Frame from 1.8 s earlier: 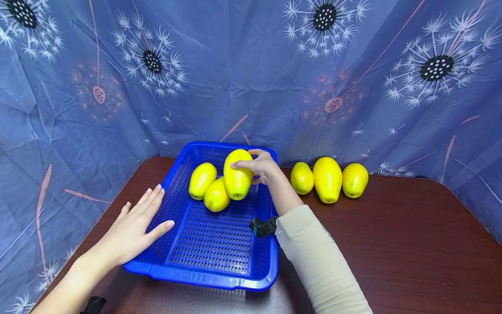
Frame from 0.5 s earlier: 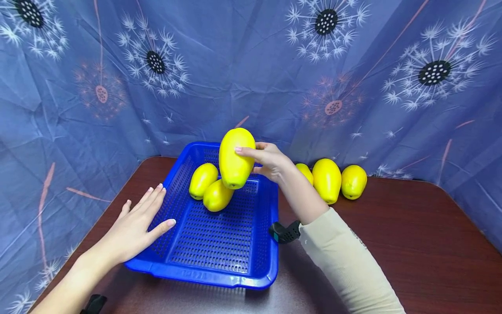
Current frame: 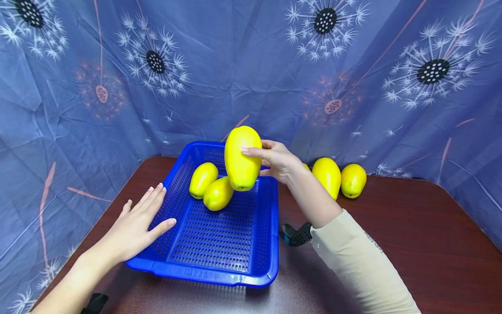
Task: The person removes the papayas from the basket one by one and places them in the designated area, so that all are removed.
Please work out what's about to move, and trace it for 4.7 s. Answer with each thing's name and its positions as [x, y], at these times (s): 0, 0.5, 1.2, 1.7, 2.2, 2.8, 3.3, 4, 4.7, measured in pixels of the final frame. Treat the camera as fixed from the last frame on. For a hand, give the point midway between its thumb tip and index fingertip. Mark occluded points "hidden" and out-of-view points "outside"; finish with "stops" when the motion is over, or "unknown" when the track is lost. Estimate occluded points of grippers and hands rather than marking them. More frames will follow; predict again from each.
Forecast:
large yellow papaya: [242, 158] [256, 161] [279, 172] [296, 185] [309, 204] [309, 220] [308, 217] stops
right hand: [251, 147] [267, 148] [290, 159] [307, 171] [322, 189] [317, 208] stops

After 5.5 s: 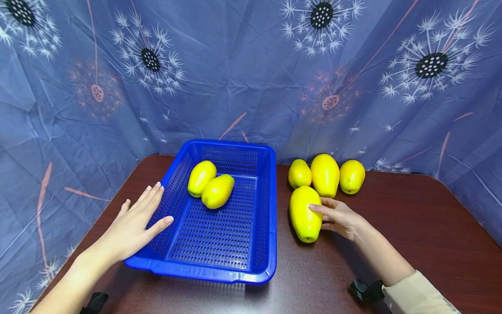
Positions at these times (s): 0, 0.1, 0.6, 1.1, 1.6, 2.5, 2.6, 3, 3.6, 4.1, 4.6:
right hand: [318, 202] [318, 202] [318, 202] [318, 203] [318, 203] [328, 168] [323, 162] [288, 149] [243, 146] [234, 164] [232, 178]

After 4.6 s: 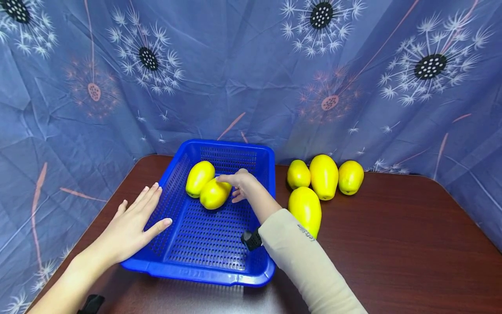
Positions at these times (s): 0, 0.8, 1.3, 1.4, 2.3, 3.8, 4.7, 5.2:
medium yellow papaya: [216, 193] [210, 200] [211, 200] [211, 200] [206, 180] [277, 159] [335, 182] [346, 205]
right hand: [231, 178] [218, 189] [219, 188] [220, 188] [214, 169] [288, 142] [344, 167] [356, 190]

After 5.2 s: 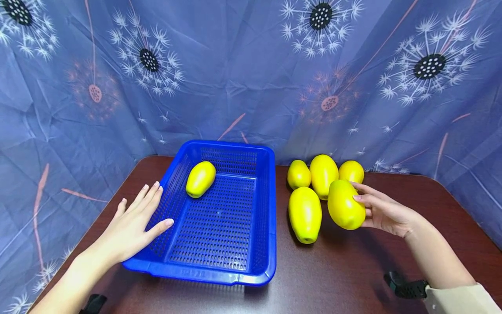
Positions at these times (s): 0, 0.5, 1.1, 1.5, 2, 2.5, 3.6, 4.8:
medium yellow papaya: [346, 205] [344, 220] [338, 224] stops
right hand: [356, 190] [353, 207] [348, 210] [348, 209] [348, 210] [349, 210] [338, 172] [253, 144]

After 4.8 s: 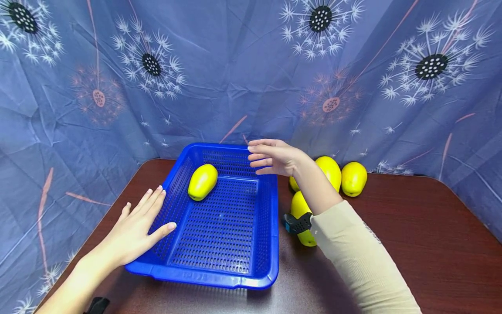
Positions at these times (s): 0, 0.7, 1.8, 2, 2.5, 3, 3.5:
medium yellow papaya: [203, 181] [203, 181] [202, 182] [202, 182] [196, 182] [191, 166] [201, 160]
right hand: [254, 147] [227, 162] [215, 172] [212, 176] [203, 177] [197, 159] [209, 152]

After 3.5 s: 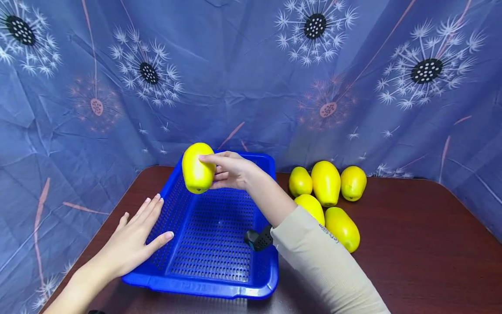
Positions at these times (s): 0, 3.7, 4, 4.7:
medium yellow papaya: [198, 167] hidden hidden [369, 223]

